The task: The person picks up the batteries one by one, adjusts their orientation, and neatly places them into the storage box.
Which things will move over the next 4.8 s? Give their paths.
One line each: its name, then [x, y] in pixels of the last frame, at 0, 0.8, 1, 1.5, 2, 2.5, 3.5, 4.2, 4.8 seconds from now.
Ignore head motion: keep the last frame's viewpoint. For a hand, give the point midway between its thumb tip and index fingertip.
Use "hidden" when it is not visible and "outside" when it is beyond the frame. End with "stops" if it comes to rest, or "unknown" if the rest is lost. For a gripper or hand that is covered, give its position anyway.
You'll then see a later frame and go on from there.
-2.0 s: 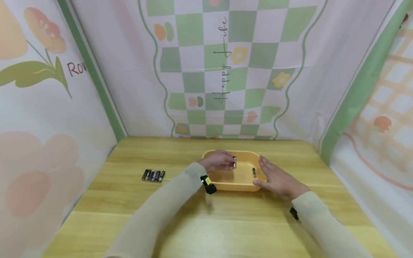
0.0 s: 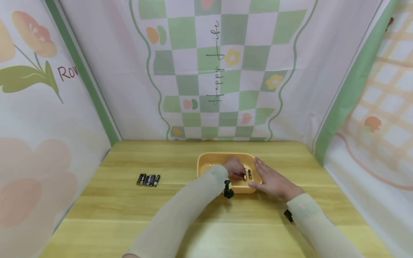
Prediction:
left hand: [254, 173] [254, 174] [254, 174] [254, 174] [250, 171] [242, 168] [222, 159] [194, 155] [176, 155]

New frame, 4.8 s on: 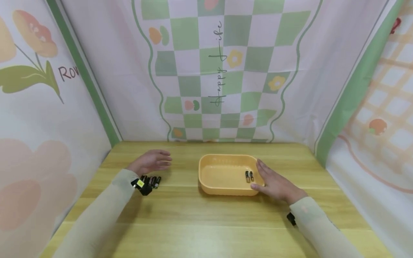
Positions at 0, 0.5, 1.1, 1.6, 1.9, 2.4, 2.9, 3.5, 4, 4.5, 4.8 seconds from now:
black battery: [140, 181] [140, 181] [140, 181] [140, 181] [140, 181] [140, 181] [138, 182] [136, 181] [136, 178] [138, 171] [140, 169]
left hand: [177, 156] [164, 158] [156, 163] [149, 172] [148, 176] [150, 178] [148, 180] [145, 181] [147, 177] [148, 169] [149, 167]

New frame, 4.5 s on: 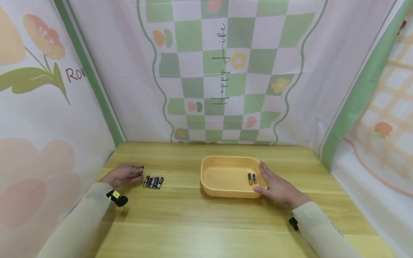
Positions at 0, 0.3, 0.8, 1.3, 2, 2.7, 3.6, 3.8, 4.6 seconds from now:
black battery: [141, 171] [143, 169] [147, 163] [149, 160] [162, 153] [178, 152] [203, 154] [205, 154] [221, 158]
left hand: [151, 169] [152, 167] [155, 161] [158, 158] [170, 152] [187, 150] [213, 150] [215, 151] [231, 157]

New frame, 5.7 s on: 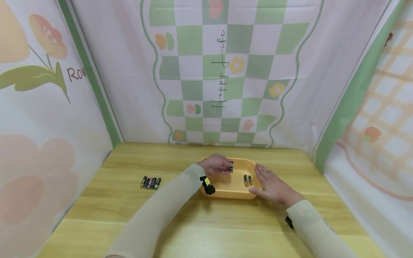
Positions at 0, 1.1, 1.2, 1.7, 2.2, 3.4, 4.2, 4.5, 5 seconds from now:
black battery: [231, 167] [241, 176] [241, 177] [242, 180] stops
left hand: [241, 164] [252, 176] [252, 177] [252, 179] [253, 179] [250, 174] [235, 165] [227, 165] [215, 166]

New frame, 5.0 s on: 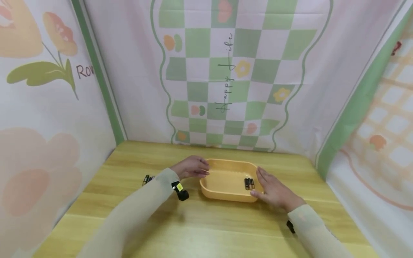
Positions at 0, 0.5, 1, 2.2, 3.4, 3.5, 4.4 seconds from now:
left hand: [218, 168] [195, 167] [176, 167] [154, 168] [156, 179] stops

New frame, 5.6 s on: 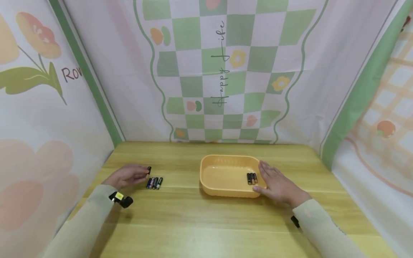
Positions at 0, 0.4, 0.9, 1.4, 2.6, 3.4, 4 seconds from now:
black and gold battery: [148, 172] [155, 166] [161, 160] [171, 159] [185, 158] [196, 158] [204, 157]
left hand: [157, 170] [163, 164] [169, 158] [179, 158] [194, 156] [205, 155] [213, 155]

